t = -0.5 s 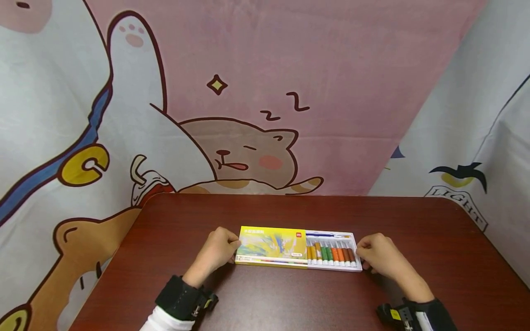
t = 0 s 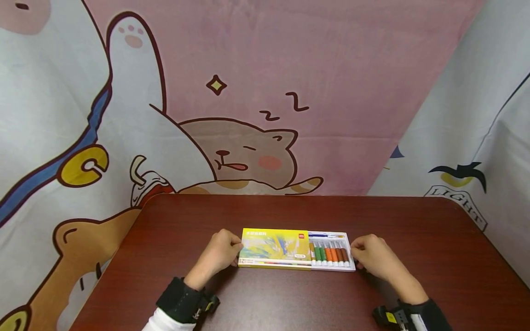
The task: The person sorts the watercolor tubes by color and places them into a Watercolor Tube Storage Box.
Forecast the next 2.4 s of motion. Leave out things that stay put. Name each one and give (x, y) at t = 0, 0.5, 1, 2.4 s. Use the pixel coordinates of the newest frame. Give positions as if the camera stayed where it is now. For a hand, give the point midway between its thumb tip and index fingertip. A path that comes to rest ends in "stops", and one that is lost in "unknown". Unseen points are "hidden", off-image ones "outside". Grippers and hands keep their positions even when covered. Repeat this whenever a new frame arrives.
yellow watercolor box sleeve: (275, 248) (278, 250) (283, 252) (292, 255)
left hand: (241, 251) (244, 253) (248, 256) (256, 259)
right hand: (351, 254) (345, 255) (337, 257) (330, 262)

